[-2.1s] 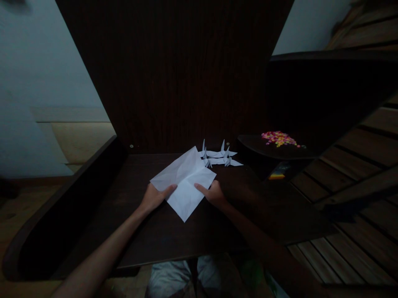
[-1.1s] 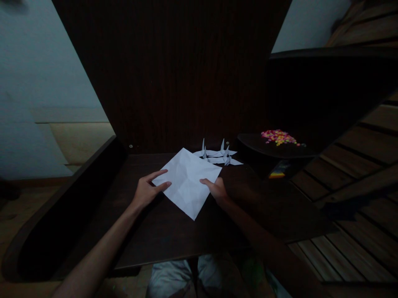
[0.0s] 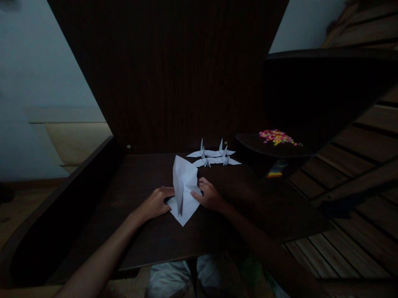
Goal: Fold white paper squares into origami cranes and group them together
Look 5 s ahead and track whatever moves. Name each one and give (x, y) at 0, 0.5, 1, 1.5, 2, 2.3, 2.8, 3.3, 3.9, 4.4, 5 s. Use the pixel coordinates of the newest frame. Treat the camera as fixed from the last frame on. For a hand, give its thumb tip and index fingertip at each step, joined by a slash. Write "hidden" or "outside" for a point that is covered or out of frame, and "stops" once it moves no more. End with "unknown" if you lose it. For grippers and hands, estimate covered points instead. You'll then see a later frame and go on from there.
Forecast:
white origami paper square: (185, 190) (183, 192) (181, 190) (177, 192) (175, 192) (177, 194) (182, 195) (180, 194) (182, 195) stops
left hand: (177, 204)/(184, 200) (179, 216)/(184, 206) (175, 194)/(177, 186) (172, 194)/(173, 194) (176, 205)/(174, 201) (176, 206)/(180, 195) (182, 207)/(188, 193) (180, 207)/(175, 212) (182, 209)/(184, 187) unknown
right hand: (192, 193)/(192, 195) (192, 217)/(185, 192) (191, 204)/(185, 190) (187, 204)/(182, 188) (186, 205)/(182, 188) (185, 206)/(182, 188) (189, 206)/(184, 183) (188, 204)/(183, 189) (189, 202)/(184, 186) stops

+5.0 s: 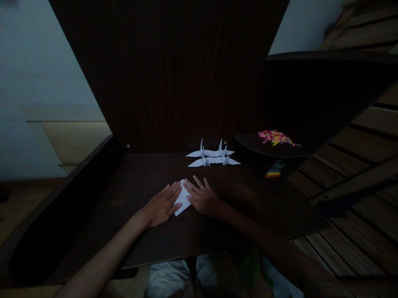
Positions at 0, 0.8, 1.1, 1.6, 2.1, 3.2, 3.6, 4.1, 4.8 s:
white origami paper square: (183, 197) (184, 195) (188, 194) (188, 193) (187, 200) (189, 201) (190, 201) (186, 193) (186, 194)
left hand: (180, 206)/(185, 187) (182, 213)/(185, 185) (176, 202)/(180, 186) (177, 202)/(180, 186) (177, 200)/(179, 184) (180, 206)/(188, 201) (183, 210)/(188, 199) (182, 205)/(184, 192) (180, 209)/(186, 193)
right hand: (188, 199)/(183, 185) (202, 224)/(193, 202) (205, 210)/(200, 202) (193, 199)/(190, 194) (189, 192)/(185, 181) (191, 192)/(191, 191) (188, 189)/(190, 188) (189, 195)/(183, 187) (188, 208)/(182, 186)

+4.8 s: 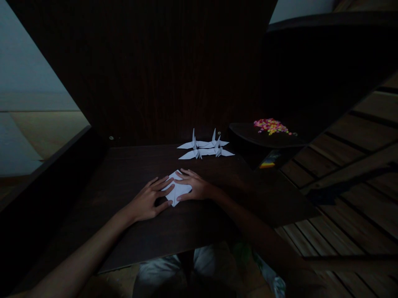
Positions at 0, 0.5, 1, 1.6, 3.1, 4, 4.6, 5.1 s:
right hand: (179, 202)/(172, 180) (178, 204)/(172, 180) (178, 204)/(172, 179) (178, 204)/(173, 179) (188, 183)/(185, 182) (179, 190)/(180, 184) (176, 205)/(175, 180) (169, 210)/(175, 178)

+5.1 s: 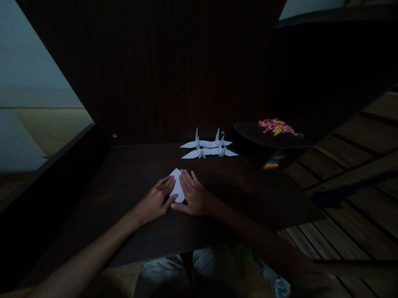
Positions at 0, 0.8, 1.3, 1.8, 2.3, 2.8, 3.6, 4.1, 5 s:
left hand: (177, 197)/(179, 182) (176, 195)/(178, 183) (175, 194)/(181, 186) (175, 198)/(180, 191) (175, 199)/(177, 195) (175, 195)/(177, 194) (171, 191)/(177, 181) (174, 197)/(181, 195) (173, 193)/(180, 188)
right hand: (172, 209)/(178, 178) (179, 204)/(178, 182) (176, 205)/(177, 183) (185, 189)/(181, 187) (184, 187)/(179, 186) (183, 190)/(177, 185) (185, 184)/(180, 175) (188, 193)/(182, 192) (183, 188)/(178, 185)

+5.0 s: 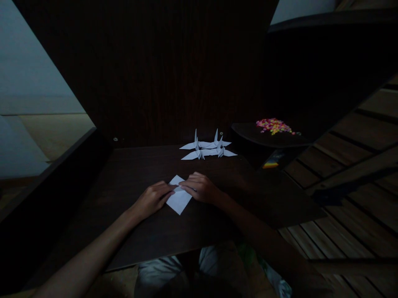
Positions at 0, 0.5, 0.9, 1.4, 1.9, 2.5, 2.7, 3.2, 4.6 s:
white origami paper square: (178, 195) (170, 180) (177, 183) (177, 184) (179, 185) (178, 186) (177, 188) (176, 191) (179, 193)
left hand: (174, 194)/(180, 189) (167, 184)/(164, 176) (171, 185)/(174, 180) (157, 175)/(177, 184) unknown
right hand: (183, 188)/(178, 186) (184, 182)/(186, 163) (181, 183)/(179, 176) (181, 183)/(180, 177) (180, 184)/(181, 180) (180, 184)/(187, 166) (180, 186)/(182, 174) (182, 185)/(181, 175) (181, 187)/(180, 171)

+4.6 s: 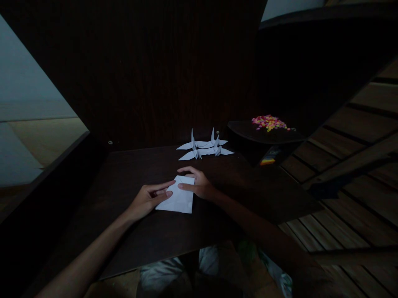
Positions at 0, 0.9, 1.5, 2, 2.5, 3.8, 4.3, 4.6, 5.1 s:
white origami paper square: (177, 195) (174, 176) (176, 176) (181, 196) (182, 200) (182, 202) stops
left hand: (172, 194)/(175, 183) (172, 196)/(169, 173) (172, 192)/(167, 169) (170, 192)/(173, 187) (169, 194)/(171, 191) (172, 194)/(175, 195) (171, 193)/(176, 193) (171, 193)/(174, 194) (169, 195)/(175, 196)
right hand: (179, 188)/(177, 172) (183, 178)/(185, 163) (182, 183)/(181, 171) (185, 187)/(178, 174) (180, 190)/(178, 191) (179, 187)/(180, 192) (177, 188)/(178, 192) (177, 192)/(176, 193) (179, 196)/(179, 196)

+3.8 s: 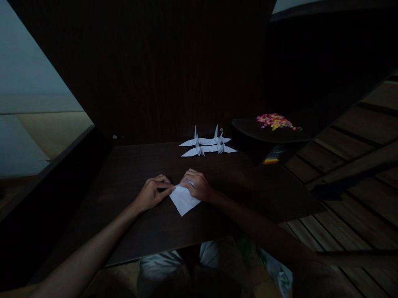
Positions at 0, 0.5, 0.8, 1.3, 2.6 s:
left hand: (174, 189)/(177, 191) (174, 188)/(178, 188) (173, 189)/(176, 190) (172, 190)/(177, 192) (171, 185)/(173, 183)
right hand: (181, 183)/(183, 188) (180, 184)/(181, 188) (180, 187)/(179, 189) (181, 191)/(181, 191) (184, 182)/(181, 183)

